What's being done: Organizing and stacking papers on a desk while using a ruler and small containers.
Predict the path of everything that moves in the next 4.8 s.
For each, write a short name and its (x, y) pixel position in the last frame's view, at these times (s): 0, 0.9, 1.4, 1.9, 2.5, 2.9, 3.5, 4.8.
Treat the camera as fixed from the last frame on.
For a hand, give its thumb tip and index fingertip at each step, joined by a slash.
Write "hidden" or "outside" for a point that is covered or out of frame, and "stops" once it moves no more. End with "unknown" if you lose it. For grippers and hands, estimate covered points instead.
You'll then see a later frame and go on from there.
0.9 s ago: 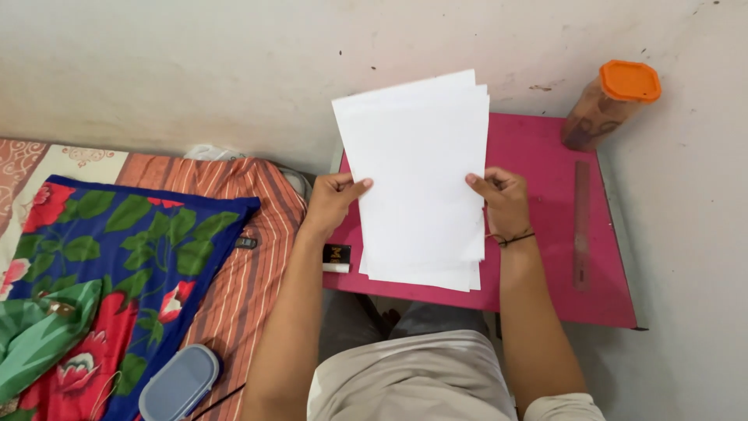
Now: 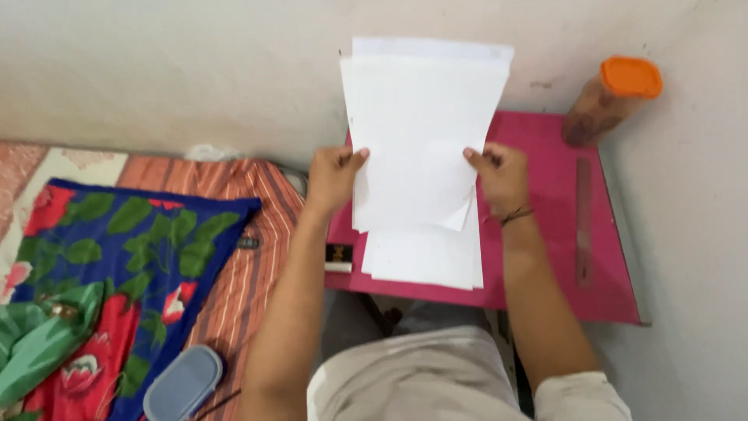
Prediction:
stack of white paper sheets: (421, 143) (426, 215) (434, 218) (428, 187) (417, 144) (416, 130) (335, 137) (191, 269)
left hand: (361, 153)/(360, 167) (392, 198)/(385, 199) (394, 195)/(385, 198) (395, 178)/(394, 175) (366, 141)/(368, 150) (358, 142)/(363, 144) (264, 190)/(277, 192) (164, 306)/(169, 309)
right hand: (469, 149)/(473, 154) (462, 206)/(481, 203) (469, 210)/(480, 204) (475, 185)/(478, 174) (470, 145)/(471, 149) (467, 143)/(466, 145) (375, 114)/(376, 120) (212, 233)/(216, 235)

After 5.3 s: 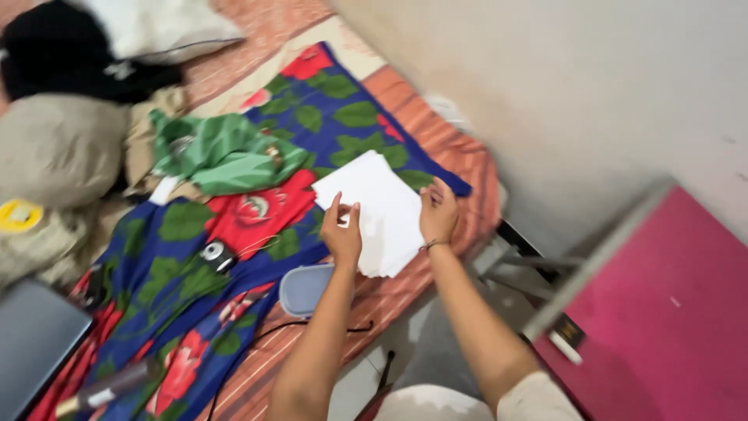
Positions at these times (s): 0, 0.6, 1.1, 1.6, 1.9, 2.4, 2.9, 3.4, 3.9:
left hand: (356, 206)/(338, 193) (723, 277)/(704, 207) outside outside outside unknown
right hand: (423, 190)/(434, 178) outside outside outside outside outside unknown

